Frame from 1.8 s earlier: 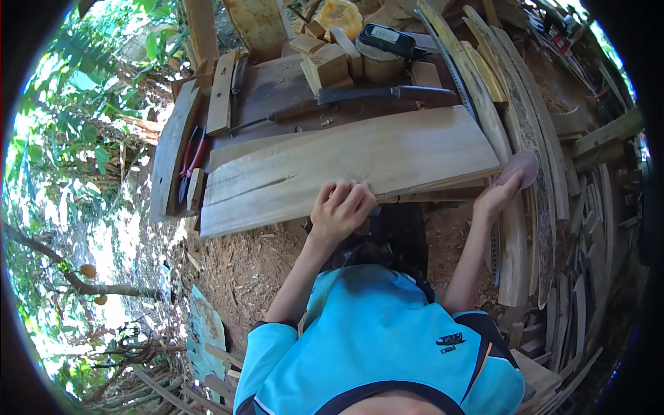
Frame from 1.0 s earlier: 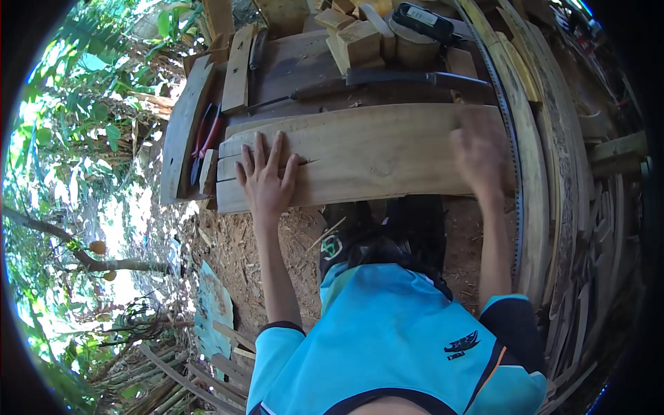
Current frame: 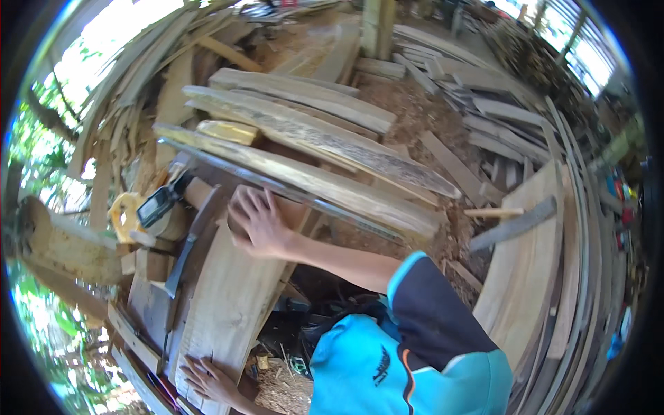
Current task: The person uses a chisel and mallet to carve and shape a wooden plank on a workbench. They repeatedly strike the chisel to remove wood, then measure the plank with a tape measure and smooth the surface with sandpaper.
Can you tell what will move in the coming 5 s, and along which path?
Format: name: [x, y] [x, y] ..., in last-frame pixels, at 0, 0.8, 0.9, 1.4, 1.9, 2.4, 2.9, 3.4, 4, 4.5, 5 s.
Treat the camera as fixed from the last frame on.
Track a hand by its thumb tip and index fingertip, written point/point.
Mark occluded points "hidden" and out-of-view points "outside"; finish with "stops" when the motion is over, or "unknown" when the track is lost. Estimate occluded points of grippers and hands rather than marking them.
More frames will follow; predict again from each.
round reddish sandpaper disc: [245, 214] [258, 192] [255, 189] [258, 190] [212, 347] [201, 351] [225, 347] [241, 329] [191, 369] stops
left hand: [202, 361]/[186, 359] [206, 386]/[202, 384] [202, 395]/[198, 391] [210, 388]/[205, 387] [197, 366]/[192, 358] [213, 335]/[190, 326] [239, 344]/[212, 333] [250, 332]/[227, 319] [197, 360]/[182, 354] [202, 344]/[182, 334] [199, 353]/[182, 346]
right hand: [235, 258]/[224, 229] [251, 206]/[245, 177] [250, 205]/[245, 178] [252, 207]/[248, 182] [227, 353]/[200, 339] [241, 260]/[222, 243] [241, 259]/[220, 243] unknown

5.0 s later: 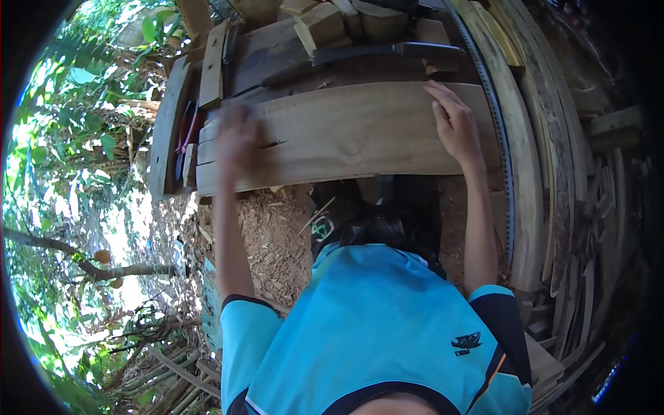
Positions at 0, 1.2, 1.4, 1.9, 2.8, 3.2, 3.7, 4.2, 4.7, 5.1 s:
round reddish sandpaper disc: [240, 127] [468, 129] [452, 147] [471, 137] [480, 95] [446, 90] [459, 62] [393, 39] stops
metal measuring tape strip: [498, 116] [498, 116] [498, 116] [498, 116] [498, 116] [498, 116] [498, 116] [498, 116] [478, 85] [484, 83]
left hand: [268, 127]/[261, 107] [276, 105]/[268, 98] [277, 106]/[268, 99] [279, 106]/[271, 99] stops
right hand: [437, 100]/[430, 85] [430, 150]/[450, 119] [435, 169]/[453, 134] [439, 162]/[453, 132] [462, 91]/[474, 76] [434, 96]/[448, 72] [455, 54]/[456, 54] [490, 150]/[502, 141] [502, 177]/[505, 164] [506, 202]/[511, 182]

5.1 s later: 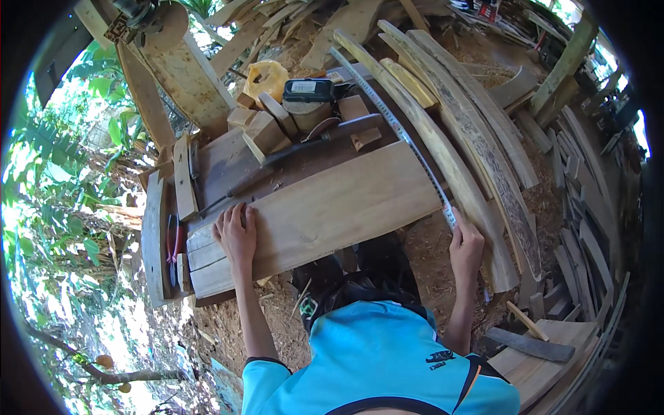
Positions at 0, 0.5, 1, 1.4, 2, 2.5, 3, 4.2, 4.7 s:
metal measuring tape strip: [405, 137] [382, 135] [244, 308] [258, 286] [262, 280] [259, 280] [331, 238] [354, 232] [358, 235]
right hand: [460, 227]/[458, 208] [492, 236]/[492, 227] [474, 217]/[474, 213] [450, 195]/[449, 190] [449, 191]/[450, 188] [447, 189]/[451, 185] [456, 185]/[458, 179] [449, 188]/[449, 188] [460, 208]/[462, 201]

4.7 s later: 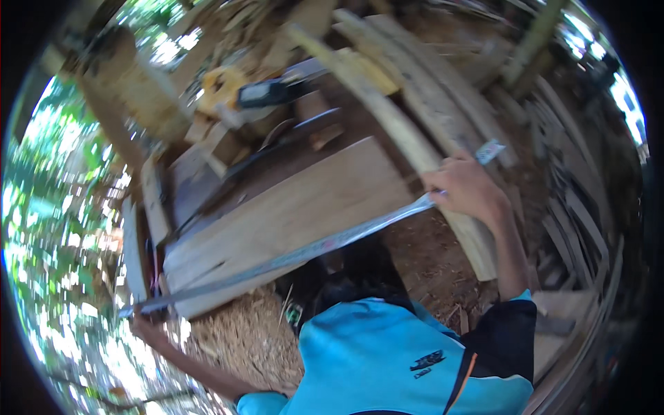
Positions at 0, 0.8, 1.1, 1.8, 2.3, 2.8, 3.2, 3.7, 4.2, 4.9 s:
metal measuring tape strip: [327, 244] [377, 214] [406, 248] [388, 283] [410, 295] [399, 296] [401, 307] [383, 308] [386, 310] [390, 330]
left hand: [133, 305]/[135, 302] [142, 182]/[144, 179] [155, 179]/[151, 171] [270, 166]/[271, 158] [288, 173]/[287, 166] [289, 167]/[288, 163] [280, 168]/[280, 163] [280, 169]/[280, 161] [284, 170]/[283, 164] [295, 176]/[292, 169]
right hand: [435, 199]/[438, 191] [410, 211]/[376, 187] [389, 266]/[374, 250] [391, 300]/[391, 299] [414, 304]/[399, 305] [420, 300]/[402, 299] [413, 313]/[393, 311] [406, 314]/[387, 309] [416, 314]/[392, 309] [424, 323]/[399, 330]

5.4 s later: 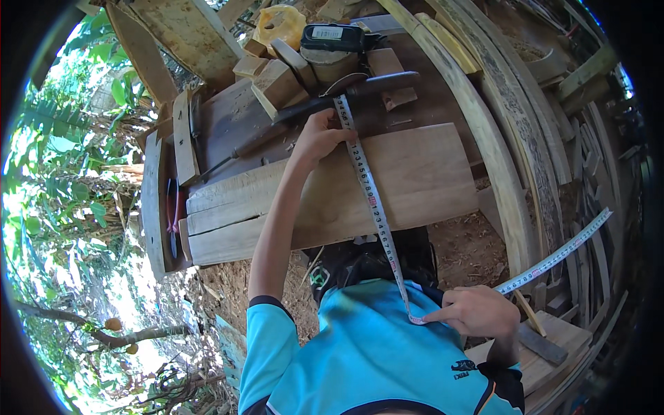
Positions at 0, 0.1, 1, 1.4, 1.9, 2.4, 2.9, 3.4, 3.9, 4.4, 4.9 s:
metal measuring tape strip: [418, 321] [416, 322] [404, 310] [403, 307] [404, 310] [405, 316] [431, 322] [487, 295] stops
left hand: [355, 135]/[351, 125] [355, 135]/[350, 126] [356, 140]/[351, 134] [353, 137]/[351, 128] [350, 135]/[349, 125] [350, 134]/[351, 124] [355, 121]/[352, 111] [435, 112]/[427, 102] [436, 119]/[432, 108] [439, 120]/[437, 109] [441, 119]/[440, 113]
right hand: [448, 320]/[424, 323] [447, 320]/[423, 323] [443, 310]/[421, 315] [443, 308]/[420, 312] [437, 310]/[417, 312] [435, 317]/[415, 318] [452, 327]/[429, 326] [497, 313]/[486, 303] stops

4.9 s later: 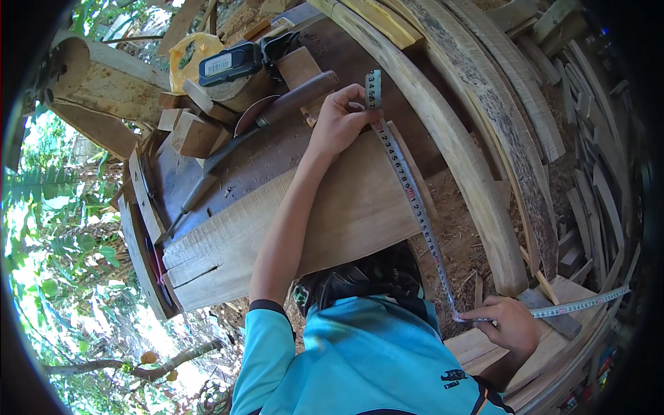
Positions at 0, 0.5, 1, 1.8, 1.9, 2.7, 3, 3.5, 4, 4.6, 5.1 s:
metal measuring tape strip: [458, 317] [457, 317] [458, 316] [456, 312] [456, 312] [454, 312] [452, 314] [489, 300] [496, 150] [315, 151] [319, 119]
left hand: [382, 115]/[378, 108] [382, 114]/[378, 109] [381, 115]/[376, 109] [378, 111]/[373, 105] [379, 111]/[373, 106] [377, 112]/[373, 104] [374, 111]/[371, 105] [364, 90]/[354, 89] [329, 86]/[347, 87] [393, 245]/[389, 241] [402, 240]/[394, 240]
right hand: [480, 327]/[463, 317] [480, 328]/[465, 317] [481, 327]/[465, 316] [475, 322]/[460, 313] [474, 322]/[460, 313] [473, 319]/[456, 311] [467, 320]/[452, 311] [500, 318]/[491, 305] [502, 294]/[507, 271] [404, 251]/[407, 245] [411, 243]/[411, 240]

